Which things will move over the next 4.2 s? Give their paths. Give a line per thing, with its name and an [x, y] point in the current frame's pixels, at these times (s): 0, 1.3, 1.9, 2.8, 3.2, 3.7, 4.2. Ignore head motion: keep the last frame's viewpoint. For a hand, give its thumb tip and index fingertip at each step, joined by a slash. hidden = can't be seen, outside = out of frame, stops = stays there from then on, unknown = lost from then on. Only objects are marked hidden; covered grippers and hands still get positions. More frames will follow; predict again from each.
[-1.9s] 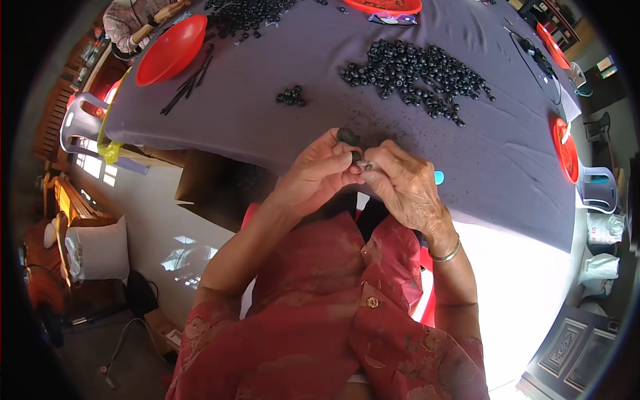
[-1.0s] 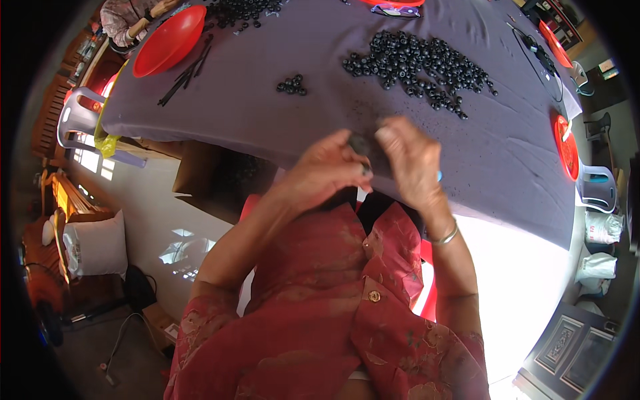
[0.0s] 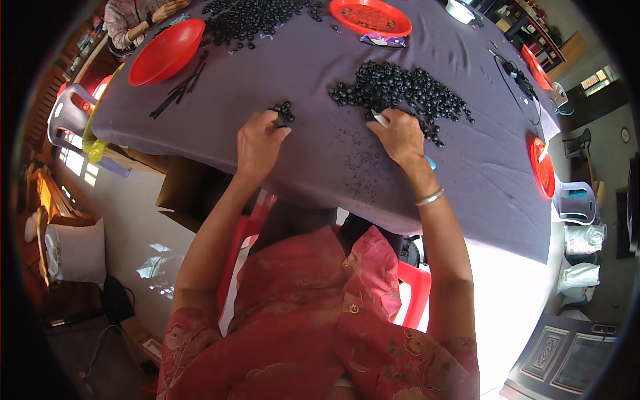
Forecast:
craft knife with blue and white handle: [382, 120] [374, 182] [360, 185] [385, 169] [365, 169] [377, 106] [366, 163]
left hand: [286, 128]/[277, 122] [340, 179]/[341, 168] [335, 170]/[336, 152] [342, 182]/[347, 163] [332, 174]/[332, 162] [286, 119]/[277, 112] [342, 152]/[345, 149]
right hand: [372, 123]/[385, 124] [348, 184]/[347, 179] [343, 190]/[354, 182] [376, 161]/[376, 154] [351, 168]/[357, 164] [367, 113]/[374, 103] [352, 161]/[357, 152]

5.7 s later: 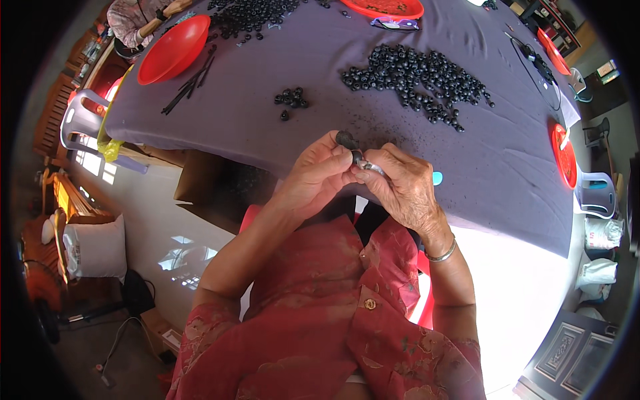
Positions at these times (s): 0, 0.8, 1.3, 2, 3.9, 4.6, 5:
craft knife with blue and white handle: [375, 168] [389, 152] [397, 142] [409, 97] [375, 176] [396, 157] [387, 174]
small black bead: hidden hidden hidden hidden [360, 157] [375, 190] [364, 167]
left hand: [347, 154]/[351, 144] [359, 163]/[360, 150] [346, 154]/[347, 144] [304, 107]/[295, 101] [350, 154]/[355, 151] [364, 174]/[365, 172] [355, 161]/[358, 155]
right hand: [359, 173]/[366, 163] [384, 145]/[383, 143] [387, 140]/[396, 145] [399, 105]/[412, 104] [364, 181]/[373, 161] [382, 165]/[385, 149] [365, 177]/[369, 160]

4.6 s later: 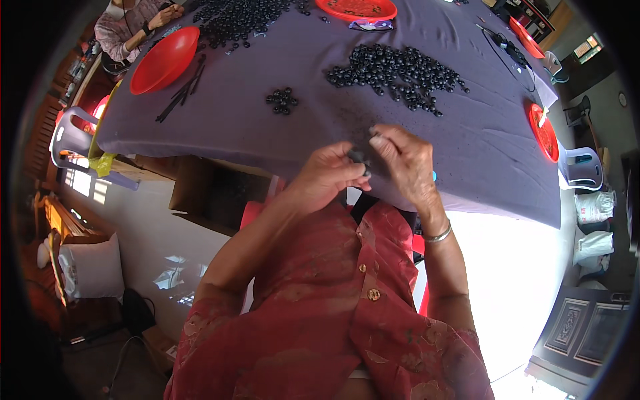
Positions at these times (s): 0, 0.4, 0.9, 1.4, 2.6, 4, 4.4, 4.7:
craft knife with blue and white handle: [382, 140] [376, 156] [396, 98] [376, 111] [388, 137] [371, 150] [402, 111] [387, 92]
small black bead: [366, 171] [354, 152] hidden hidden hidden hidden hidden hidden
small black bead: hidden hidden hidden [361, 111] [353, 144] [356, 147] hidden hidden
left hand: [354, 158]/[356, 156] [345, 147]/[347, 142] [316, 123]/[312, 124] [323, 117]/[314, 111] [347, 140]/[350, 135] [349, 142]/[351, 133] [326, 136]/[324, 130] [288, 118]/[279, 108]
right hand: [370, 148]/[371, 134] [355, 160]/[358, 145] [383, 105]/[393, 104] [367, 118]/[372, 109] [368, 135]/[361, 138] [356, 150]/[357, 141] [391, 114]/[399, 118] [384, 97]/[391, 95]

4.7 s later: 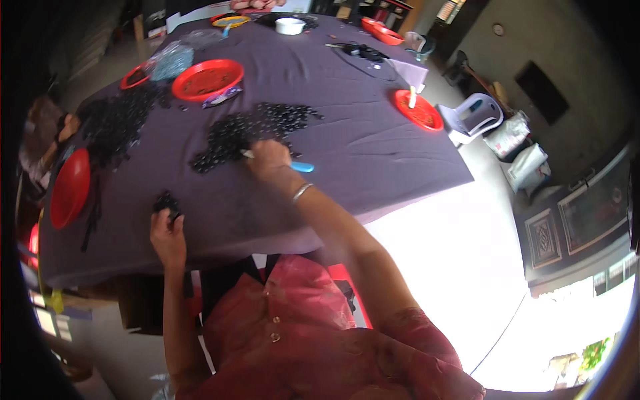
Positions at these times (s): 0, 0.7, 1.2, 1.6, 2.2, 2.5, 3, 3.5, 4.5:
craft knife with blue and white handle: [251, 155] [218, 218] [224, 224] [247, 216] [233, 223] [232, 226] [225, 213] [239, 218] [278, 157]
small black bead: hidden hidden hidden [230, 228] [212, 224] [216, 226] [219, 226] [223, 225] hidden
left hand: [178, 217]/[167, 211] [205, 223]/[209, 211] [207, 229]/[211, 217] [224, 232]/[225, 216] [205, 224]/[202, 219] [207, 225]/[204, 219] [214, 228]/[214, 224] [216, 225]/[217, 218] [181, 213]/[170, 208]
right hand: [250, 161]/[256, 155] [219, 229]/[211, 221] [221, 237]/[215, 229] [230, 237]/[229, 229] [225, 228]/[226, 222] [224, 236]/[226, 226] [224, 215]/[227, 211] [224, 227]/[225, 220] [273, 165]/[274, 155]

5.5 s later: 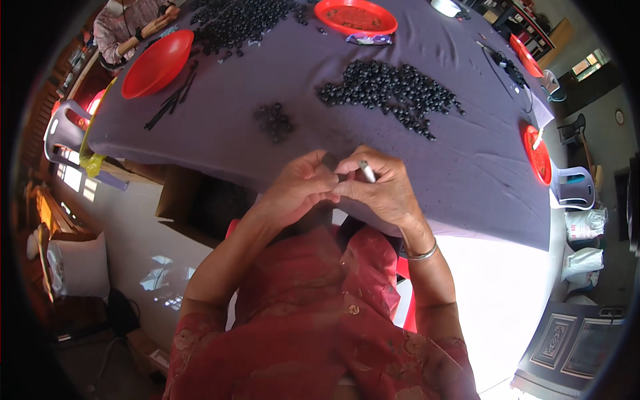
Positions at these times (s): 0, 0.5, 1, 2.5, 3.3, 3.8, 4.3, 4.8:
craft knife with blue and white handle: [368, 173] [371, 166] [355, 181] [354, 178] [434, 140] [363, 173] [374, 180] [375, 169]
small black bead: hidden hidden hidden hidden hidden [337, 169] [345, 179] [343, 183]
left hand: [334, 178]/[335, 166] [336, 177]/[337, 164] [326, 168]/[326, 160] [331, 172]/[328, 159] [282, 136]/[271, 123] [333, 168]/[339, 155] [336, 172]/[340, 155] [337, 179]/[339, 160]
right hand: [337, 189]/[339, 175] [346, 171]/[340, 172] [344, 184]/[347, 171] [337, 177]/[337, 175] [425, 144]/[431, 133] [338, 177]/[340, 166] [340, 188]/[346, 176] [351, 172]/[345, 175]

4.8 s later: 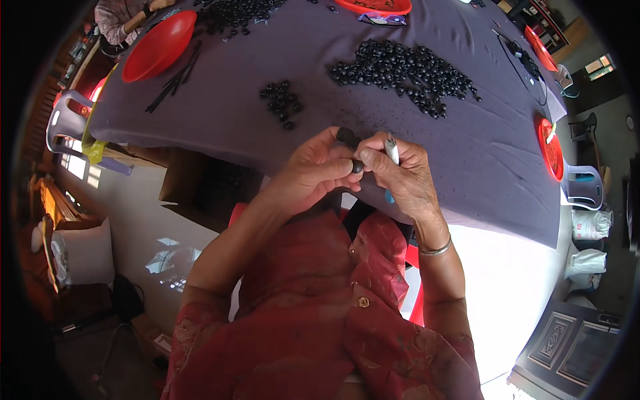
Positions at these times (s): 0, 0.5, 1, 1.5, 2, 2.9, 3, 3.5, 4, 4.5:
craft knife with blue and white handle: [392, 152] [365, 170] [387, 157] [369, 168] [376, 153] [358, 73] [331, 68] [383, 78] [361, 156] [385, 165]
small black bead: [357, 166] [346, 156] [346, 155] [347, 158] [353, 163] hidden hidden hidden hidden hidden
left hand: [350, 161]/[353, 140] [340, 154]/[341, 143] [339, 153]/[337, 153] [339, 153]/[339, 147] [345, 161]/[341, 157] [300, 123]/[291, 116] [295, 120]/[285, 112] [303, 119]/[288, 106] [350, 152]/[346, 139] [351, 166]/[353, 147]
right hand: [367, 154]/[359, 158] [354, 173]/[360, 162] [372, 158]/[368, 154] [352, 173]/[356, 167] [368, 152]/[365, 152] [352, 82]/[359, 73] [330, 72]/[336, 62] [375, 80]/[379, 74] [356, 156]/[357, 144] [352, 176]/[356, 155]

